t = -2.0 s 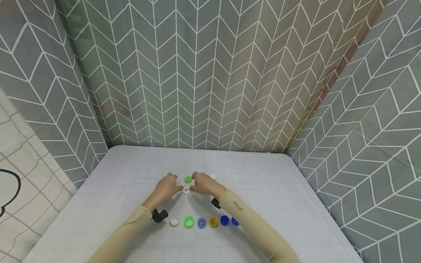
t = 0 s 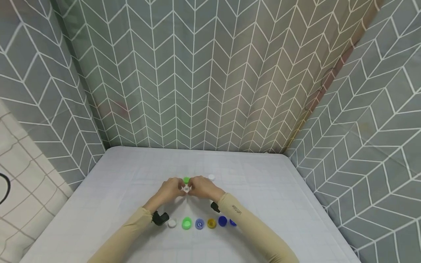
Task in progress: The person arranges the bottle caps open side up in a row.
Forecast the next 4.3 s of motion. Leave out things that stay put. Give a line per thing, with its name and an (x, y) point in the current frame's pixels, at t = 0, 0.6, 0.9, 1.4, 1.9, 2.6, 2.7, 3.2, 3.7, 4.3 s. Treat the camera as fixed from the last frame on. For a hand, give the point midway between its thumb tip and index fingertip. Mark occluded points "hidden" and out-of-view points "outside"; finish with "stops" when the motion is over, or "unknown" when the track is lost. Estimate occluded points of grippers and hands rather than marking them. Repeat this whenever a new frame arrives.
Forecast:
white bottle cap with dark inner mark: (186, 188) (193, 189) (196, 188) (199, 189) (202, 189) (206, 186) (207, 185) (209, 186) (207, 187) (208, 190)
left hand: (183, 193) (190, 193) (193, 193) (196, 193) (200, 194) (202, 190) (202, 189) (204, 188) (204, 190) (206, 193)
right hand: (186, 192) (192, 192) (195, 191) (198, 192) (201, 193) (205, 189) (206, 189) (207, 189) (206, 189) (207, 192)

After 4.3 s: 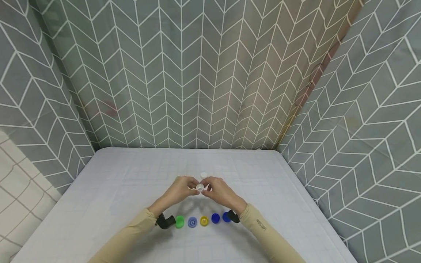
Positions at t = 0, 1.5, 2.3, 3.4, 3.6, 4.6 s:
white bottle cap with dark inner mark: (200, 188) (241, 204) (240, 215) hidden hidden hidden
left hand: (198, 191) (240, 208) (237, 220) (230, 217) (223, 215) (188, 208)
right hand: (199, 191) (242, 208) (241, 218) (231, 215) (225, 214) (190, 206)

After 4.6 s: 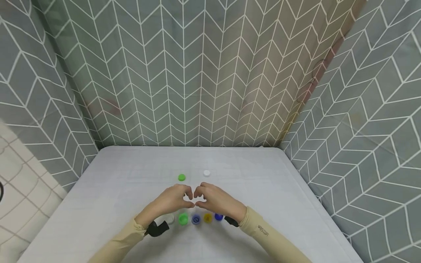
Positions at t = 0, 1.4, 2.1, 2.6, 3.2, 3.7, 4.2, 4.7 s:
left hand: (191, 206) (166, 177) (171, 181) (174, 181) (179, 183) (178, 182) (178, 181) (183, 180)
right hand: (193, 204) (173, 178) (174, 181) (180, 181) (181, 182) (180, 181) (181, 181) (184, 180)

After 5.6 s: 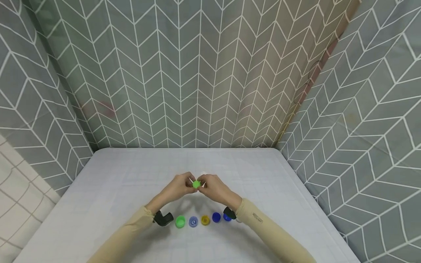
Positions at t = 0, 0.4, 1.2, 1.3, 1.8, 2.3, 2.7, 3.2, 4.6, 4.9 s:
small green bottle cap: (196, 184) (200, 186) (205, 183) (205, 183) (203, 186) (204, 185) (210, 184) (229, 187) (254, 213) (253, 214)
left hand: (194, 189) (198, 190) (200, 187) (201, 186) (201, 188) (203, 187) (209, 188) (227, 191) (251, 217) (250, 219)
right hand: (195, 188) (199, 189) (202, 187) (203, 186) (203, 188) (204, 186) (210, 187) (228, 190) (255, 217) (255, 218)

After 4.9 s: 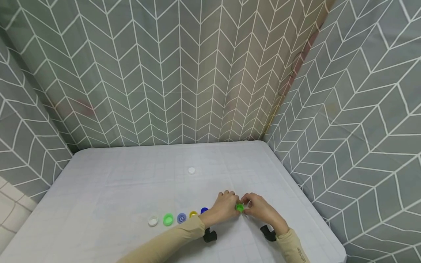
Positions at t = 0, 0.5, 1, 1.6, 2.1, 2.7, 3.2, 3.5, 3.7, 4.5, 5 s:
left hand: (238, 212) (238, 210) (232, 213) (213, 195) (194, 180) (184, 174) (181, 172) (179, 172) (180, 174) (185, 175) (186, 176)
right hand: (243, 211) (239, 207) (230, 202) (217, 191) (201, 178) (194, 172) (191, 173) stops

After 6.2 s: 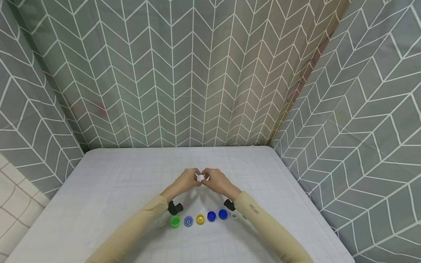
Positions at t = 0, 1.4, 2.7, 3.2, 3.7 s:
plain white bottle cap: (201, 178) (210, 183) (229, 184) (244, 189) (254, 198)
left hand: (199, 182) (207, 185) (228, 187) (243, 194) (253, 202)
right hand: (200, 180) (209, 187) (229, 186) (244, 193) (255, 202)

